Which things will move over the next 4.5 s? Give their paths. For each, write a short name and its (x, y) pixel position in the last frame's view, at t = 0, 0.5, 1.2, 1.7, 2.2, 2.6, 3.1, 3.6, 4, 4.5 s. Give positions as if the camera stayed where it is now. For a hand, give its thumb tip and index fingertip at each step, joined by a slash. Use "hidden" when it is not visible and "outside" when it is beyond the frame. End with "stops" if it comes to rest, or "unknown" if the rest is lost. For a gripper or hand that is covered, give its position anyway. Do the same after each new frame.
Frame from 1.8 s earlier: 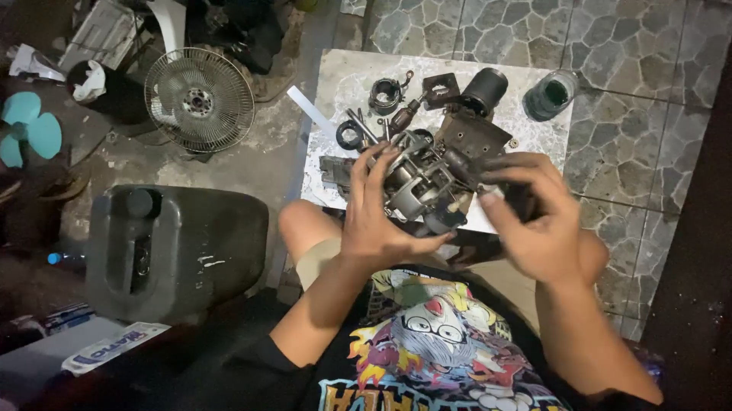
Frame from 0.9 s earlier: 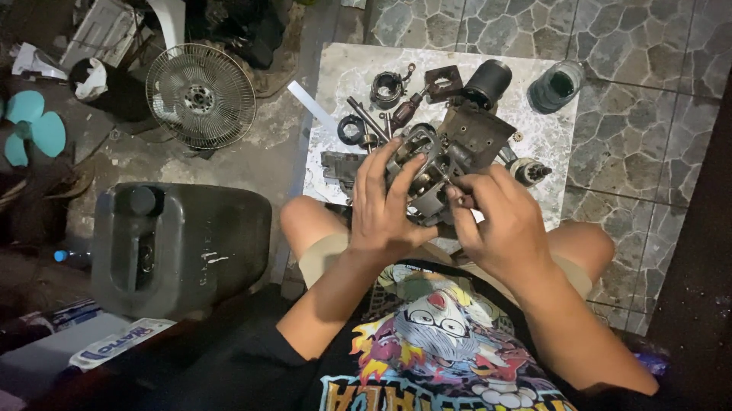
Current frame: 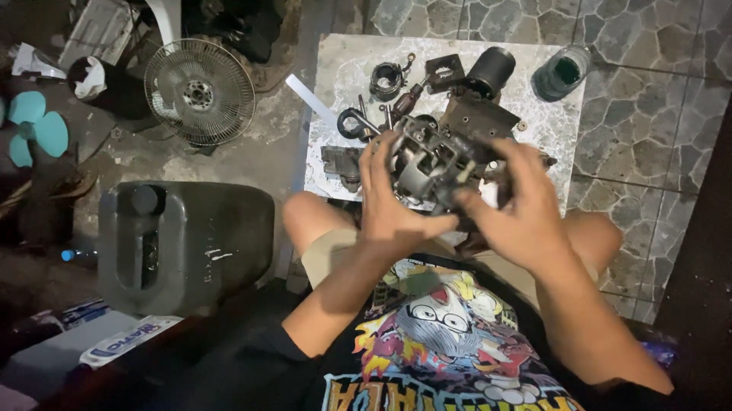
metal fan motor with shaft and gearbox: (426, 167) (457, 147) (419, 178) (435, 182) (430, 186) (430, 185) (431, 187) (433, 188) (433, 190) (436, 194)
folded reddish-brown sandpaper: (499, 185) (504, 190) (533, 172) (503, 184) (508, 185) (506, 189) (510, 194) (497, 203) (490, 201) (490, 208)
left hand: (457, 214)/(396, 133) (436, 198)/(384, 150) (432, 210)/(403, 145) (436, 236)/(415, 155) (462, 217)/(417, 153) (452, 226)/(414, 150) (448, 224)/(422, 145) (440, 223)/(420, 147) (436, 222)/(425, 150) (434, 217)/(432, 151)
right hand: (459, 192)/(481, 143) (501, 151)/(499, 140) (506, 168)/(508, 156) (468, 186)/(461, 198) (470, 189)/(468, 195) (479, 195)/(469, 187) (484, 203)/(478, 185) (491, 207)/(473, 172) (501, 213)/(479, 179) (487, 196)/(481, 177)

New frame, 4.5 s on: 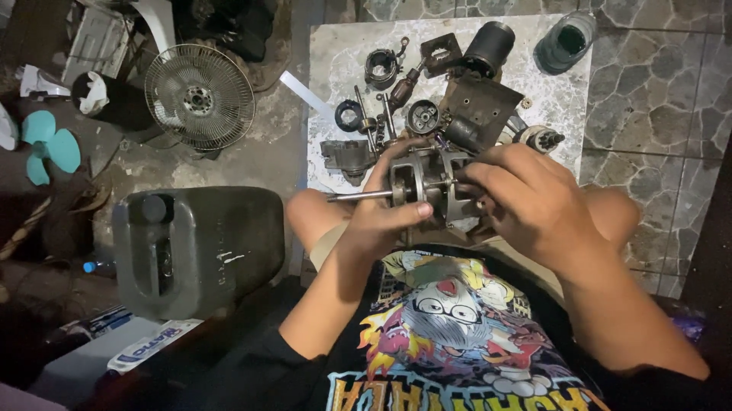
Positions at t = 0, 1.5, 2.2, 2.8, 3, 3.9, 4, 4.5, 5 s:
metal fan motor with shaft and gearbox: (428, 188) (426, 180) (427, 190) (406, 174) (406, 170) (405, 171) (406, 171) (398, 178) (397, 185)
folded reddish-brown sandpaper: (483, 200) (490, 183) (483, 206) (522, 164) (512, 153) (505, 159) (510, 160) (502, 145) (470, 195)
left hand: (427, 212)/(421, 144) (420, 197)/(408, 134) (428, 213)/(418, 144) (377, 185)/(389, 129) (380, 185)/(383, 132) (371, 170)/(385, 133) (368, 178)/(392, 144) (355, 172)/(407, 159) (359, 185)/(399, 157)
right hand: (479, 187)/(471, 168) (474, 184)/(473, 151) (489, 202)/(468, 175) (527, 177)/(518, 118) (502, 171)/(526, 127) (511, 157)/(529, 121) (522, 156)/(530, 131) (504, 165)/(523, 140) (474, 192)/(484, 167)

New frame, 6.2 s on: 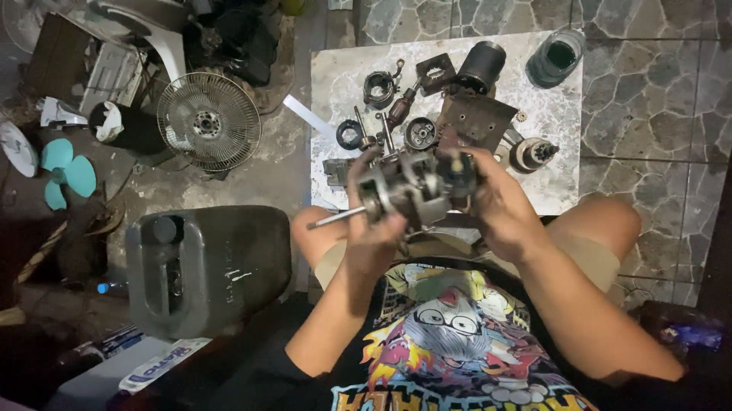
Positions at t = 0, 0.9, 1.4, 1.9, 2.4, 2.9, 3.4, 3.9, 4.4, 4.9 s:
metal fan motor with shaft and gearbox: (409, 192) (439, 161) (400, 184) (411, 190) (408, 190) (403, 196) (401, 213) (410, 222) (409, 224) (411, 228)
folded reddish-brown sandpaper: (471, 180) (513, 194) (456, 199) (481, 206) (431, 207) (416, 233) (431, 198) (432, 196) (423, 232) (436, 203)
left hand: (402, 212)/(382, 147) (406, 185)/(394, 155) (402, 192)/(377, 165) (360, 198)/(413, 175) (369, 188)/(429, 159) (379, 208)/(379, 161) (407, 238)/(391, 172) (393, 232)/(411, 177) (392, 233)/(419, 180) (393, 233)/(422, 183)
right hand: (477, 194)/(437, 154) (438, 203)/(498, 143) (433, 230)/(447, 196) (495, 202)/(493, 187) (435, 235)/(426, 209) (428, 274)/(404, 252) (442, 224)/(428, 207) (446, 234)/(427, 213) (444, 273)/(421, 245) (456, 244)/(425, 224)

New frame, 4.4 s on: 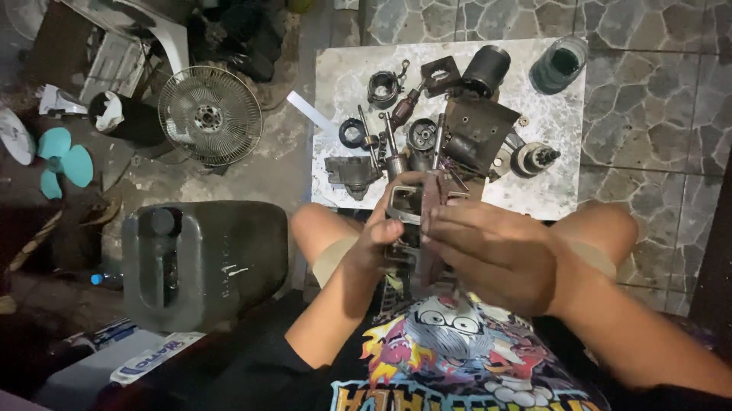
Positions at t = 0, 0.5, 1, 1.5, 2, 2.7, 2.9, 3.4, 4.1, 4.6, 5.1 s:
metal fan motor with shaft and gearbox: (414, 219) (416, 224) (419, 222) (426, 206) (422, 208) (434, 202) (438, 201) (442, 182) (427, 192) (416, 190) (428, 199)
folded reddish-brown sandpaper: (431, 226) (444, 199) (448, 208) (463, 215) (491, 185) (492, 203) (496, 201) (505, 184) (491, 218) (515, 179) (451, 221)
left hand: (397, 228)/(425, 176) (398, 228)/(427, 179) (403, 233)/(429, 180) (431, 239)/(417, 158) (428, 251)/(403, 167) (448, 235)/(424, 175) (456, 230)/(433, 181) (452, 231)/(408, 144) (449, 231)/(407, 140) (438, 245)/(396, 167) (440, 252)/(427, 186)
right hand: (451, 268)/(429, 239) (463, 240)/(432, 219) (471, 231)/(448, 212) (463, 208)/(460, 191) (497, 183)/(488, 181) (463, 217)/(467, 183) (472, 198)/(479, 185) (471, 203)/(480, 195) (469, 219)/(467, 209) (515, 194)/(519, 153) (479, 217)/(469, 202)

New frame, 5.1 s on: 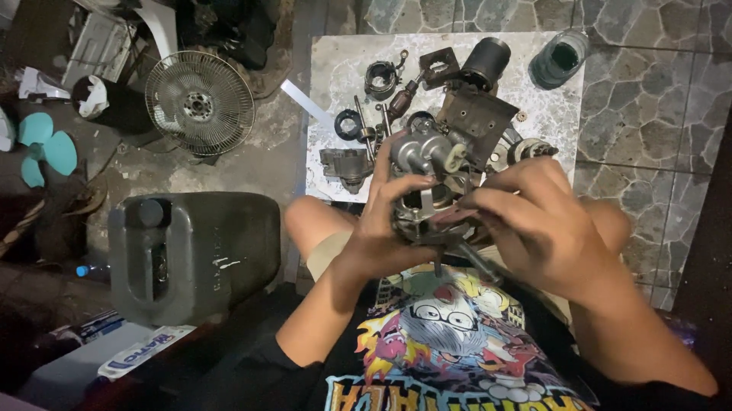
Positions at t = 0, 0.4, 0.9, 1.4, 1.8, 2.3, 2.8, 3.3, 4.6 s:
metal fan motor with shaft and gearbox: (430, 194) (433, 199) (426, 204) (409, 197) (418, 188) (422, 186) (415, 190) (396, 185) (405, 198)
folded reddish-brown sandpaper: (453, 217) (440, 232) (548, 170) (513, 179) (489, 169) (471, 191) (475, 204) hidden (541, 211)
left hand: (440, 248)/(430, 180) (446, 245)/(433, 184) (444, 253)/(414, 188) (378, 239)/(406, 179) (384, 220)/(421, 159) (412, 219)/(422, 143) (398, 223)/(424, 170) (373, 210)/(389, 157) (351, 210)/(394, 156)
right hand: (481, 213)/(472, 198) (469, 219)/(458, 211) (551, 183)/(586, 139) (518, 206)/(525, 165) (488, 202)/(498, 156) (467, 204)/(478, 187) (462, 203)/(465, 197) (578, 226)/(577, 218) (565, 217)/(566, 186)

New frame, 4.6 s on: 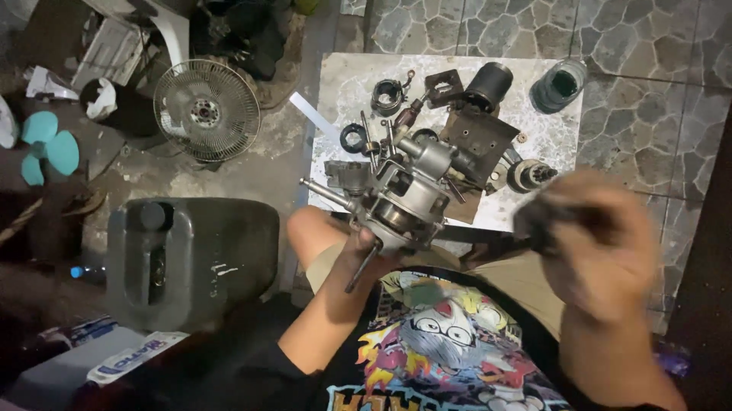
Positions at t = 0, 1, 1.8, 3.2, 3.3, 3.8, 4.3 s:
metal fan motor with shaft and gearbox: (406, 205) (347, 214) (328, 214) (344, 208) (341, 211) (340, 217) (338, 217)
folded reddish-brown sandpaper: (540, 221) (504, 155) (493, 119) stops
purple toothbrush: (452, 188) (452, 188) (461, 178) (486, 171) (508, 165) (603, 95) (581, 93)
left hand: (353, 215)/(397, 164) (296, 223)/(337, 188) (283, 227)/(322, 196) (291, 227)/(324, 202) (288, 220)/(316, 212) (298, 230)/(322, 194) (296, 228)/(322, 189)
right hand: (562, 230)/(564, 200) (484, 170)/(507, 144) (479, 217)/(474, 208) (493, 190)/(493, 183) (517, 178)/(512, 169) (596, 110)/(604, 97) (573, 105)/(577, 93)

